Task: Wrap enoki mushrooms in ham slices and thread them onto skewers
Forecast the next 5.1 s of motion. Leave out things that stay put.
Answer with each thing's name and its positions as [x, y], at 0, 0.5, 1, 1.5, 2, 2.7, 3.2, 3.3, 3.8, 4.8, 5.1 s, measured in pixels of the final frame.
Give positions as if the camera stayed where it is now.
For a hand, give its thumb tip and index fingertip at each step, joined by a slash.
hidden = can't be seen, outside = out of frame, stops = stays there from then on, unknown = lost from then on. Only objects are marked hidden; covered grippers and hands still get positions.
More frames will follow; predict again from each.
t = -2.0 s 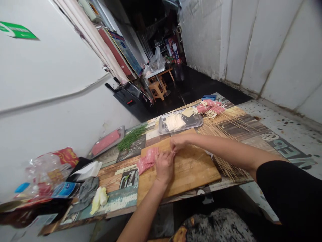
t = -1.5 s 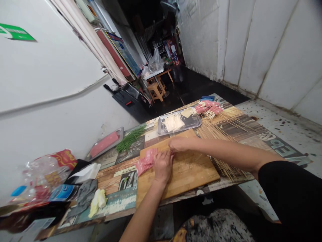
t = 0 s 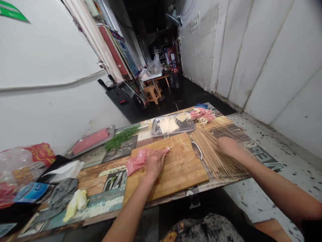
ham roll filled with enoki: [166, 151] [165, 151] [165, 151] [165, 151] [166, 150] [165, 150] [177, 142] [180, 141] [178, 142] stops
bamboo skewer: hidden [200, 156] [183, 166] [182, 164] [181, 163] [173, 157] [186, 146] [189, 144] [187, 141] [185, 144] [185, 144]
left hand: [167, 154]/[169, 151] [166, 153]/[169, 151] [166, 152]/[169, 150] [167, 151]/[169, 153] [167, 150]/[168, 156] [167, 151]/[169, 152] [177, 143]/[179, 142] [180, 142]/[183, 141] [181, 148]/[182, 143] [155, 178]/[158, 171] [151, 174]/[151, 165]
right hand: [218, 146]/[220, 144] [208, 163]/[203, 161] [198, 176]/[196, 180] [195, 174]/[195, 179] [194, 174]/[193, 178] [179, 161]/[178, 163] [191, 149]/[191, 152] [193, 148]/[193, 151] [191, 142]/[194, 143] [142, 163]/[144, 163] [142, 149]/[145, 152]

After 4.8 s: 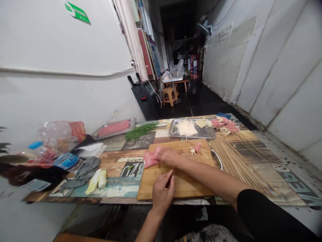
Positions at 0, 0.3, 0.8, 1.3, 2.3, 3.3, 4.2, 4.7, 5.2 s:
pink ham slice: [158, 151] [160, 149] [170, 138] [178, 166] stops
small bunch of enoki mushrooms: hidden hidden hidden hidden hidden [190, 116] [199, 101] [191, 124] [186, 142]
left hand: [172, 176]/[175, 170] [168, 172]/[169, 162] [162, 163]/[163, 157] [162, 163]/[163, 156] [183, 132]/[184, 133] [185, 133]/[183, 133] [177, 127]/[177, 127] [190, 130]/[191, 134] [193, 151]/[186, 158]
right hand: [159, 159]/[160, 160] [161, 145]/[162, 149] [171, 144]/[168, 146] [189, 128]/[186, 130] [185, 131]/[186, 133] [192, 107]/[191, 109] [203, 90]/[204, 92] [193, 118]/[193, 119] [190, 149]/[192, 150]

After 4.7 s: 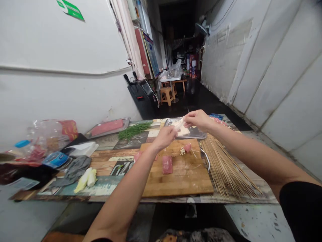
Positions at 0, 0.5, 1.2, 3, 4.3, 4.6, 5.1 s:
small bunch of enoki mushrooms: [180, 124] [174, 142] [171, 160] [174, 153] [161, 154] [162, 155] [168, 154]
left hand: [179, 130]/[179, 135] [179, 152]/[173, 158] [169, 162]/[173, 163] [169, 163]/[173, 154] [163, 142]/[161, 131] [167, 150]/[168, 157] [170, 154]/[167, 162]
right hand: [182, 119]/[182, 120] [178, 149]/[181, 151] [168, 159]/[168, 164] unknown

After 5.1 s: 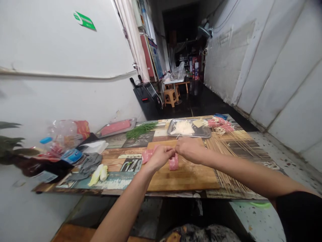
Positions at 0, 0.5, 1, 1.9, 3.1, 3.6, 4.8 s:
pink ham slice: [174, 163] [174, 163] [174, 163] [174, 163] [171, 156] stops
small bunch of enoki mushrooms: [175, 151] [174, 152] [178, 154] [173, 159] [174, 163] hidden hidden
left hand: [177, 150]/[174, 157] [173, 149]/[179, 151] [175, 148]/[177, 141] [174, 160]/[175, 161] [173, 166]/[176, 164] [173, 165]/[178, 163] [173, 164]/[174, 162]
right hand: [177, 150]/[179, 153] [172, 150]/[176, 151] [180, 155]/[182, 158] [172, 159]/[175, 161] [175, 164]/[175, 166] [178, 161]/[178, 164] [172, 162]/[174, 165]

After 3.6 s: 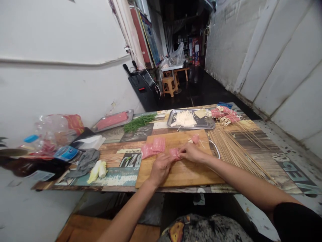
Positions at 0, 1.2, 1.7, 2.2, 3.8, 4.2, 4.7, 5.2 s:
left hand: [175, 160]/[180, 158] [174, 159]/[175, 157] [174, 156]/[175, 160] [174, 155]/[174, 157] [174, 156]/[175, 157] [174, 152]/[174, 155] [173, 150]/[173, 156] [175, 151]/[176, 151]
right hand: [180, 155]/[180, 158] [174, 156]/[176, 160] [174, 155]/[174, 157] [176, 156]/[177, 156] [173, 153]/[177, 155] [174, 152]/[178, 154] unknown

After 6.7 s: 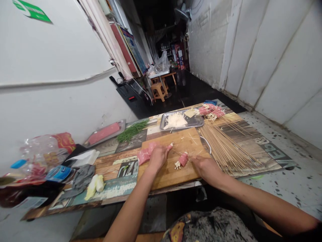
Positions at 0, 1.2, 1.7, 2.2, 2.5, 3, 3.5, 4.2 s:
ham roll filled with enoki: [183, 159] [175, 155] [171, 151] [188, 134] [190, 136] [189, 136] stops
bamboo skewer: [190, 159] [181, 156] [176, 151] [194, 136] [196, 138] stops
pink ham slice: [168, 149] [168, 148] [168, 148] [185, 133] [187, 135] [186, 135] stops
small bunch of enoki mushrooms: [171, 145] [171, 145] [171, 144] hidden hidden hidden [181, 140] [181, 140]
left hand: [173, 147]/[169, 155] [171, 147]/[169, 155] [172, 148]/[169, 155] [187, 137]/[187, 139] [192, 141]/[188, 140] [174, 163]/[175, 161] [165, 164]/[170, 169] [164, 163]/[168, 160]
right hand: [195, 164]/[190, 161] [188, 159]/[184, 159] [180, 154]/[177, 154] [197, 138]/[195, 139] [199, 139]/[199, 141] unknown

